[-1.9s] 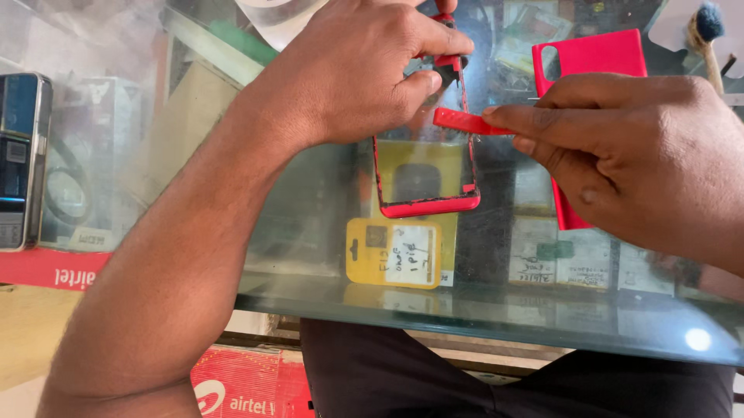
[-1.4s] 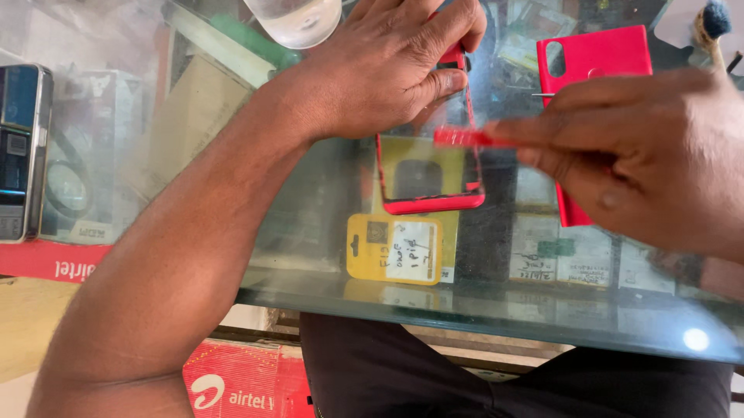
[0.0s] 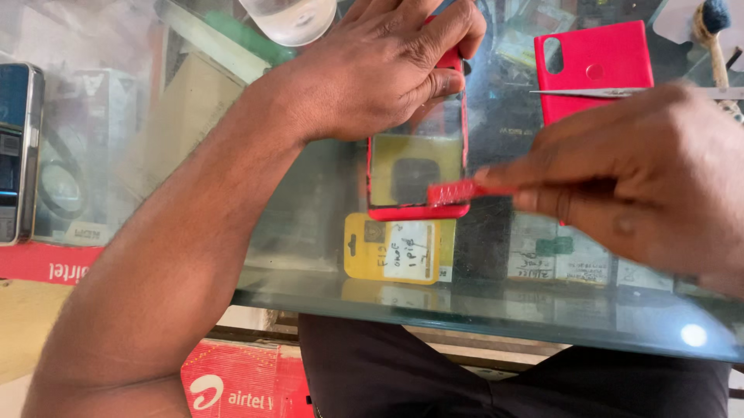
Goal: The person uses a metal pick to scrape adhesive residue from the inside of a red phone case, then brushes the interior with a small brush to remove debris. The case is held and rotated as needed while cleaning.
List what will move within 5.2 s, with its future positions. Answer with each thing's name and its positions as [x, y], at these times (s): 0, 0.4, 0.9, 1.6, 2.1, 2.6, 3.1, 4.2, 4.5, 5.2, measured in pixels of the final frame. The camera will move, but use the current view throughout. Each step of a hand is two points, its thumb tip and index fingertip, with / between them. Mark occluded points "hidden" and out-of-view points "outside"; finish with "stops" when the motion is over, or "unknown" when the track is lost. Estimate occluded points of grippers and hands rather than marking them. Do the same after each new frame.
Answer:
red phone case frame: [417, 123] [416, 126] [416, 124] [419, 128] [424, 125] [400, 149] [394, 160] [398, 165] stops
small red brush: [498, 187] [504, 187] [506, 167] [522, 200] [524, 81] [506, 105] [478, 221] [478, 222] [488, 154] [486, 171]
left hand: [451, 86]/[452, 55] [455, 90]/[456, 56] [452, 87]/[451, 52] [453, 90]/[471, 40] [430, 93]/outside [408, 105]/[439, 47] [420, 116]/[424, 61] [418, 121]/[415, 66] [414, 120]/[415, 71] [413, 123]/[438, 70]
right hand: [524, 196]/[490, 181] [531, 198]/[498, 182] [539, 172]/[504, 153] [531, 211]/[490, 197] [569, 99]/[544, 70] [540, 142]/[502, 115] [523, 216]/[468, 195] [514, 208]/[479, 199] [524, 177]/[476, 142] [516, 196]/[480, 166]

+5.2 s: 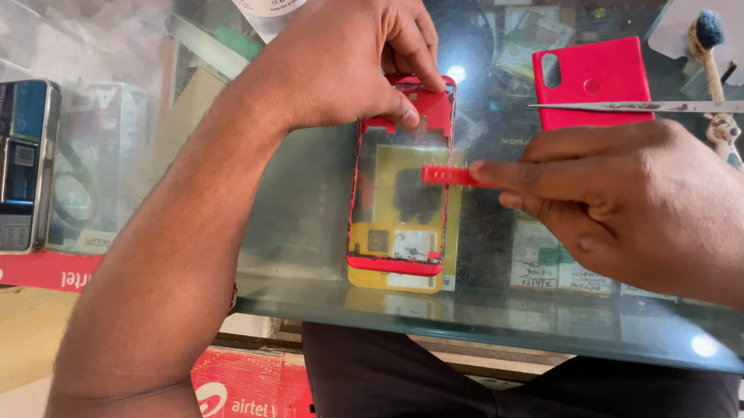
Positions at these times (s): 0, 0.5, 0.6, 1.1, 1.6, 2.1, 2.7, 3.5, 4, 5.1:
red phone case frame: [402, 174] [408, 174] [402, 177] [400, 179] [409, 178] [408, 180] [409, 179] [414, 174] [419, 168] [412, 170]
small red brush: [488, 180] [493, 155] [477, 246] [510, 119] [497, 143] [494, 159] [505, 102] [530, 210] [590, 108] [590, 108]
thin metal pick: [644, 107] [644, 107] [644, 107] [644, 107] [644, 107] [644, 107] [644, 107] [644, 107] [613, 102] [552, 212]
left hand: [416, 133]/[439, 82] [415, 135]/[436, 84] [421, 134]/[435, 88] [413, 131]/[436, 87] [410, 127]/[397, 79] [408, 127]/[392, 82] [408, 116]/[391, 78] [417, 117]/[446, 66] [416, 119]/[445, 71] [413, 114]/[440, 72]
right hand: [518, 205]/[482, 175] [541, 199]/[496, 176] [534, 232]/[477, 221] [541, 166]/[494, 144] [532, 173]/[477, 147] [533, 168]/[499, 145] [530, 113]/[480, 99] [561, 216]/[538, 189] [588, 114]/[580, 94] [573, 274]/[533, 202]

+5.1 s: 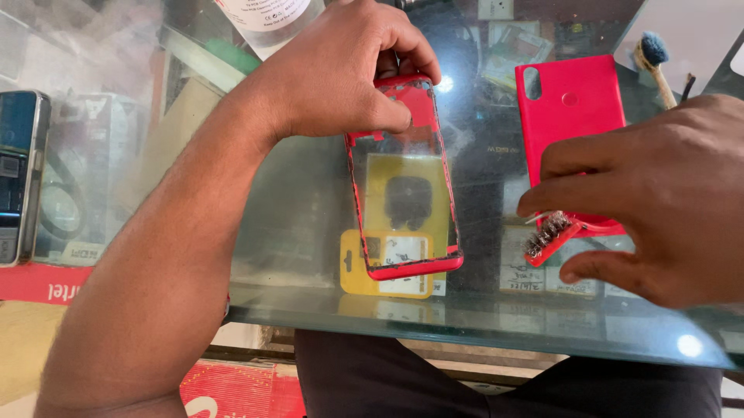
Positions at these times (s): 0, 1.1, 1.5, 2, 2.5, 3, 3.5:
red phone case frame: [402, 178] [486, 223] [451, 216] [449, 219] [467, 214] [479, 214] [478, 217]
thin metal pick: [537, 216] [517, 144] [516, 151] [510, 147] [516, 142] [505, 137] [499, 139]
left hand: [402, 123]/[428, 82] [490, 152]/[487, 129] [485, 141]/[500, 132] [478, 139]/[480, 120] [482, 119]/[480, 113] [473, 119]/[473, 115] [486, 129]/[474, 114]
right hand: [560, 276]/[520, 207] [537, 155]/[528, 141] [535, 165]/[526, 149] [526, 164]/[508, 137] [531, 157]/[509, 133] [526, 154]/[496, 130] [522, 155]/[492, 145]

